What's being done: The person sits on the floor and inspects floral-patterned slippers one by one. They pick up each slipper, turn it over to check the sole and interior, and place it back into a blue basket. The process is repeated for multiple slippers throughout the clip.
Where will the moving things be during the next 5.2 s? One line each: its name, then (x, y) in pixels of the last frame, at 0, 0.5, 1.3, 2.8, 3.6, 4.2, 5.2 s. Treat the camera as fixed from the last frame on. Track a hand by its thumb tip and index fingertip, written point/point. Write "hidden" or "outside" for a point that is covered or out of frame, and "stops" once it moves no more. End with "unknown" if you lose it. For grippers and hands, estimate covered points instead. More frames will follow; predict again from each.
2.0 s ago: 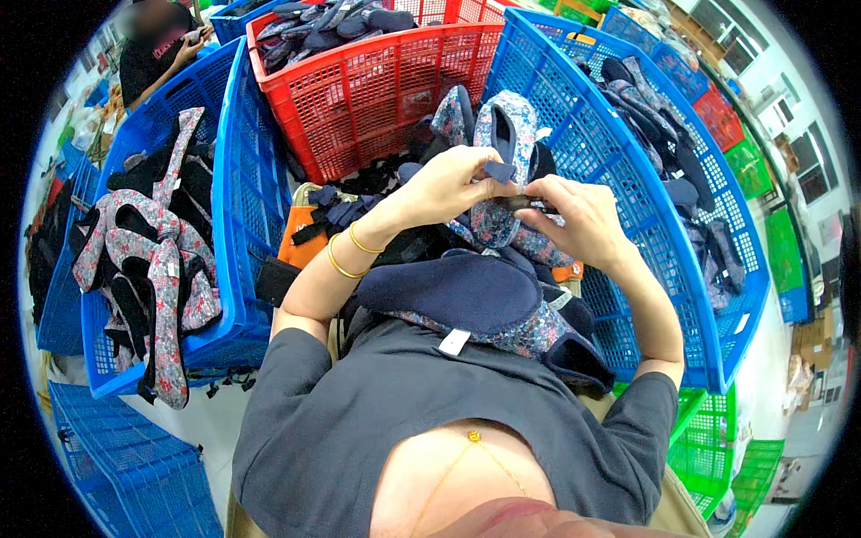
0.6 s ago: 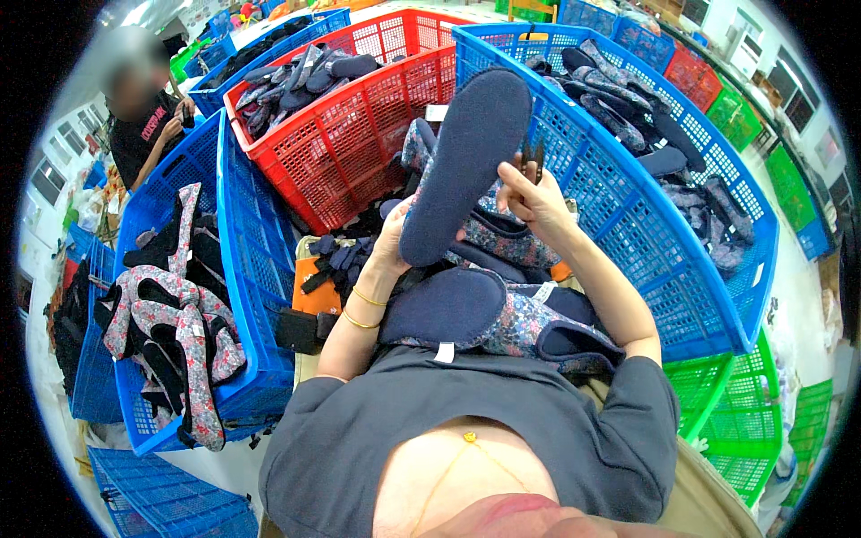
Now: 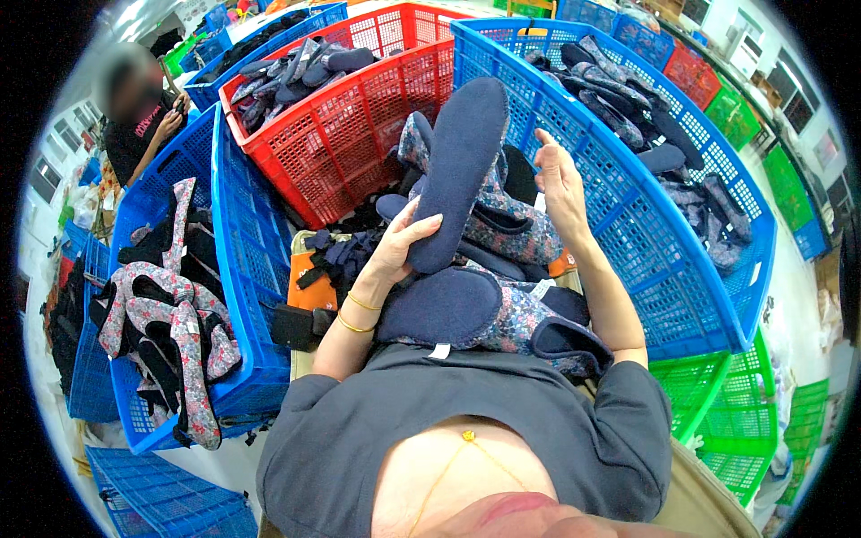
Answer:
floral slipper with navy sole: (416, 143) (416, 143) (416, 143) (417, 151) (459, 170) (454, 176) (454, 184)
small dark thread snips: (533, 149) (530, 152) (563, 139) (537, 157) (553, 172) (514, 207) (483, 227)
left hand: (437, 220)/(443, 196) (438, 223)/(441, 198) (430, 228)/(430, 194) (415, 157)/(402, 173) (467, 207)/(470, 195) (452, 220)/(469, 207) (465, 248)/(478, 240)
right hand: (534, 152)/(534, 140) (517, 155)/(529, 135) (551, 142)/(550, 133) (524, 163)/(523, 162) (528, 185)/(524, 180) (505, 222)/(509, 196) (489, 238)/(488, 223)

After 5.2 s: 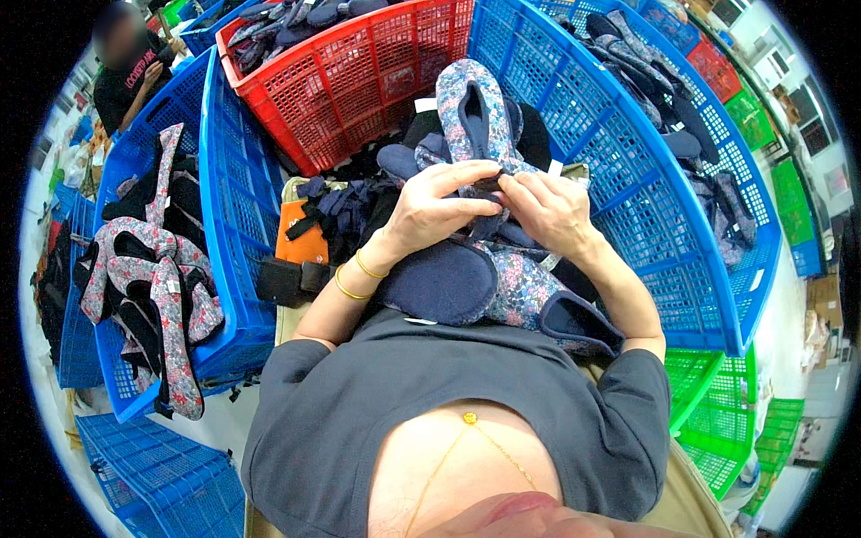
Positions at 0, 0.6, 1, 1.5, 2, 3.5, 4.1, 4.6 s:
floral slipper with navy sole: (475, 137) (475, 132) (489, 147) (448, 120) (477, 134) (468, 115) (479, 121) (460, 115)
small dark thread snips: (500, 188) (521, 174) (535, 164) (554, 151) (573, 116) (585, 111) (575, 101) (608, 145)
left hand: (478, 208)/(495, 202) (502, 191)/(487, 169) (501, 207)/(493, 189) (442, 95)/(478, 95) (464, 109)/(490, 116) (465, 70)/(485, 76) (476, 82)/(495, 90) (454, 72)/(472, 80)
right hand: (505, 201)/(506, 184) (535, 162)/(539, 154) (499, 172)/(503, 171) (521, 162)/(529, 130) (543, 96)/(538, 88) (579, 120)/(587, 101) (536, 103)/(540, 87) (589, 141)/(596, 136)

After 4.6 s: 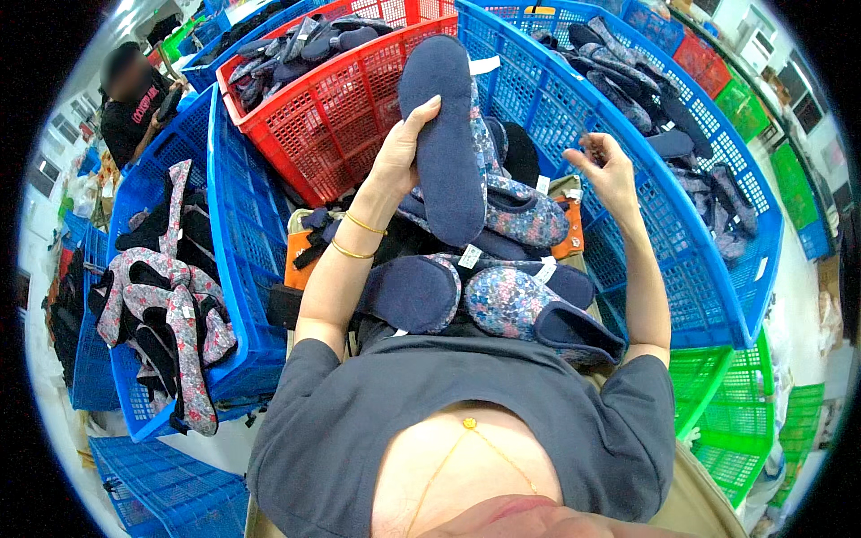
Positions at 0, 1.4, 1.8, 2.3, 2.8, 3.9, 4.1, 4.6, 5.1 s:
floral slipper with navy sole: (445, 140) (474, 147) hidden hidden hidden hidden hidden hidden hidden
floral slipper with navy sole: (518, 213) (518, 213) (518, 213) (488, 193) (497, 206) (476, 193) (472, 193) (477, 196) (464, 197)
left hand: (435, 100)/(454, 105) (469, 102)/(498, 114) outside/(372, 14) (288, 533)/(319, 500) (472, 204)/(475, 177) (339, 148)/(339, 148) (386, 180)/(386, 156) (437, 192)/(432, 184) (414, 175)/(414, 176)
right hand: (573, 151)/(581, 146) (561, 134)/(555, 134) (541, 158)/(551, 159) (532, 227)/(542, 194) (548, 225)/(548, 205) (537, 196)/(545, 170) stops

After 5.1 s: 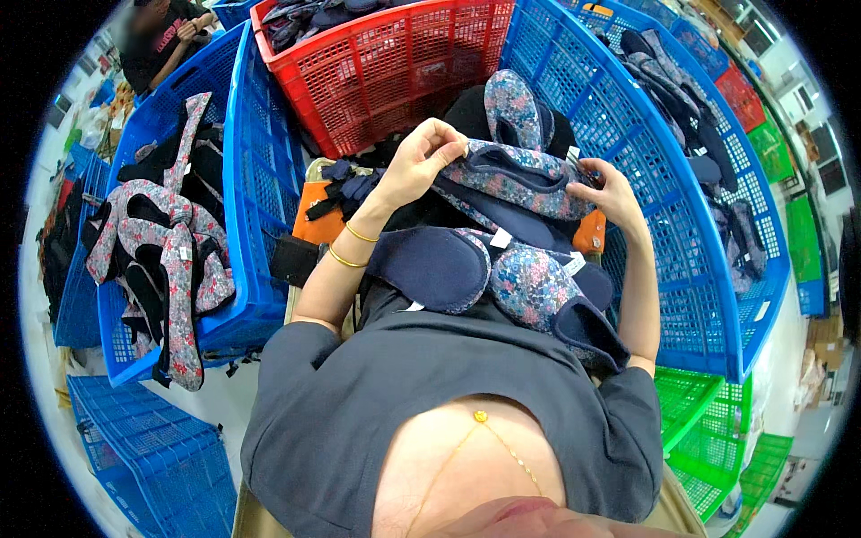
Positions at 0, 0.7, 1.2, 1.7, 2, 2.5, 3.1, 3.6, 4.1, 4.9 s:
floral slipper with navy sole: (515, 178) (523, 161) (516, 119) (514, 121) (516, 120) (516, 123) (487, 96) (543, 134) (508, 133) (515, 135)
small dark thread snips: hidden (545, 177) (527, 190) (508, 203) (510, 201) (509, 204) (586, 147) (589, 149) (590, 140) (591, 126)
left hand: (457, 144)/(456, 145) (469, 180)/(462, 164) (482, 182)/(482, 183) (476, 176)/(477, 181) (478, 177)/(479, 184) (474, 181)/(474, 185) (450, 125)/(461, 114) (486, 156)/(499, 142) (478, 157)/(493, 144) (478, 166)/(498, 149)
right hand: (569, 187)/(581, 163) (553, 183)/(542, 163) (546, 159)/(541, 151) (505, 181)/(490, 203) (499, 170)/(490, 194) (495, 175)/(492, 198) (563, 145)/(557, 147) (542, 144)/(553, 123) (594, 132)/(599, 114) (577, 127)/(594, 114)

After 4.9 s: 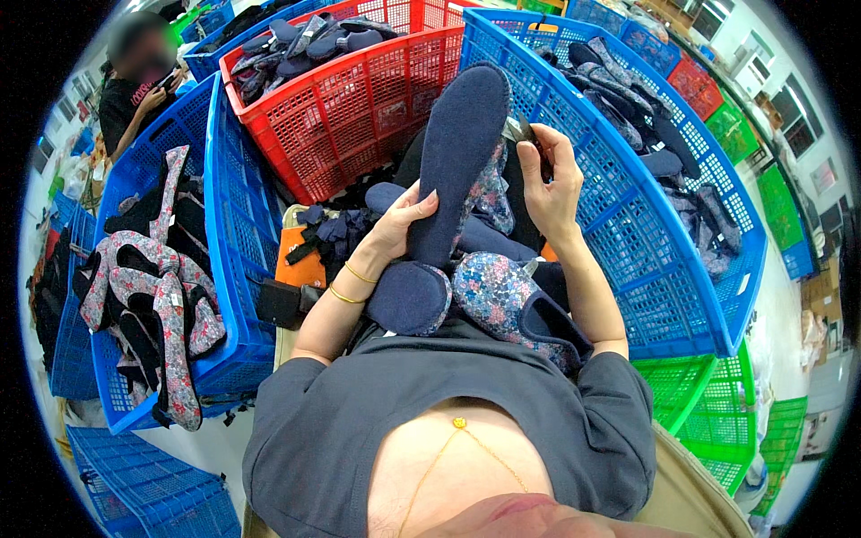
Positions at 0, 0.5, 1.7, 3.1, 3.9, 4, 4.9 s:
floral slipper with navy sole: (494, 191) (494, 191) (488, 177) (463, 203) (469, 205) (471, 206) (478, 200)
small dark thread snips: (531, 141) (532, 140) (527, 163) (504, 200) (513, 203) (508, 200) (515, 183)
left hand: (436, 195)/(454, 177) (440, 204)/(455, 184) (484, 220)/(476, 180) (469, 191)/(472, 183) (489, 190)/(481, 181) (481, 181)/(471, 177) (464, 223)/(471, 189)
right hand: (519, 145)/(533, 130) (526, 138)/(533, 126) (500, 172)/(510, 176) (501, 217)/(510, 192) (498, 222)/(508, 199) (501, 216)/(512, 195) (506, 191)/(517, 184)

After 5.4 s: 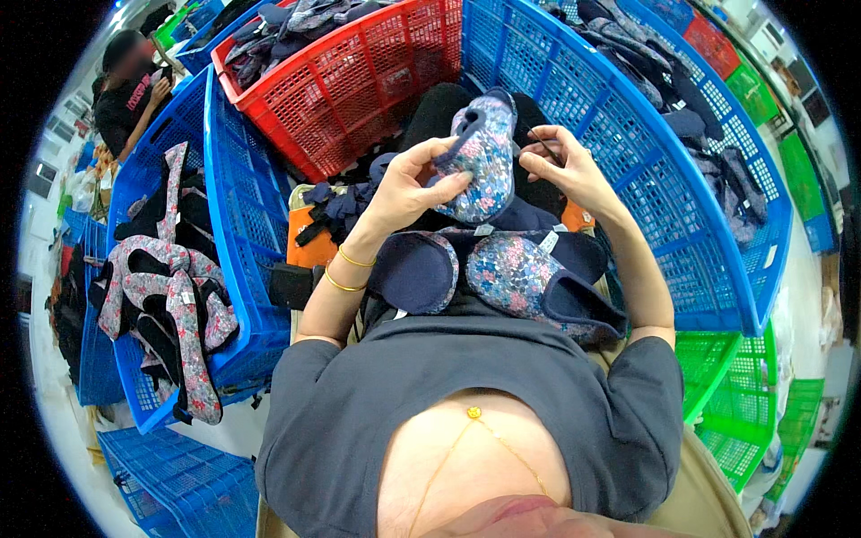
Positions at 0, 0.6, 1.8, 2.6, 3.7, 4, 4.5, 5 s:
floral slipper with navy sole: (479, 159) (517, 110) (482, 127) hidden hidden hidden hidden hidden
floral slipper with navy sole: hidden hidden hidden (498, 123) (483, 168) (484, 182) (483, 193) (472, 178)
small dark thread snips: (545, 149) (556, 122) (543, 77) hidden (528, 136) (525, 149) (531, 145) (517, 154)
left hand: (467, 180)/(471, 151) (465, 166)/(471, 122) (457, 159)/(478, 137) (379, 54)/(378, 42) (458, 202)/(486, 178) (467, 206)/(467, 143) (494, 170)/(491, 155) (485, 145)/(489, 136)
right hand: (524, 157)/(530, 134) (519, 141)/(513, 137) (540, 88)/(545, 78) (516, 105)/(529, 99) (504, 153)/(494, 131) (502, 166)/(494, 152) (519, 159)/(517, 137) (504, 170)/(518, 147)

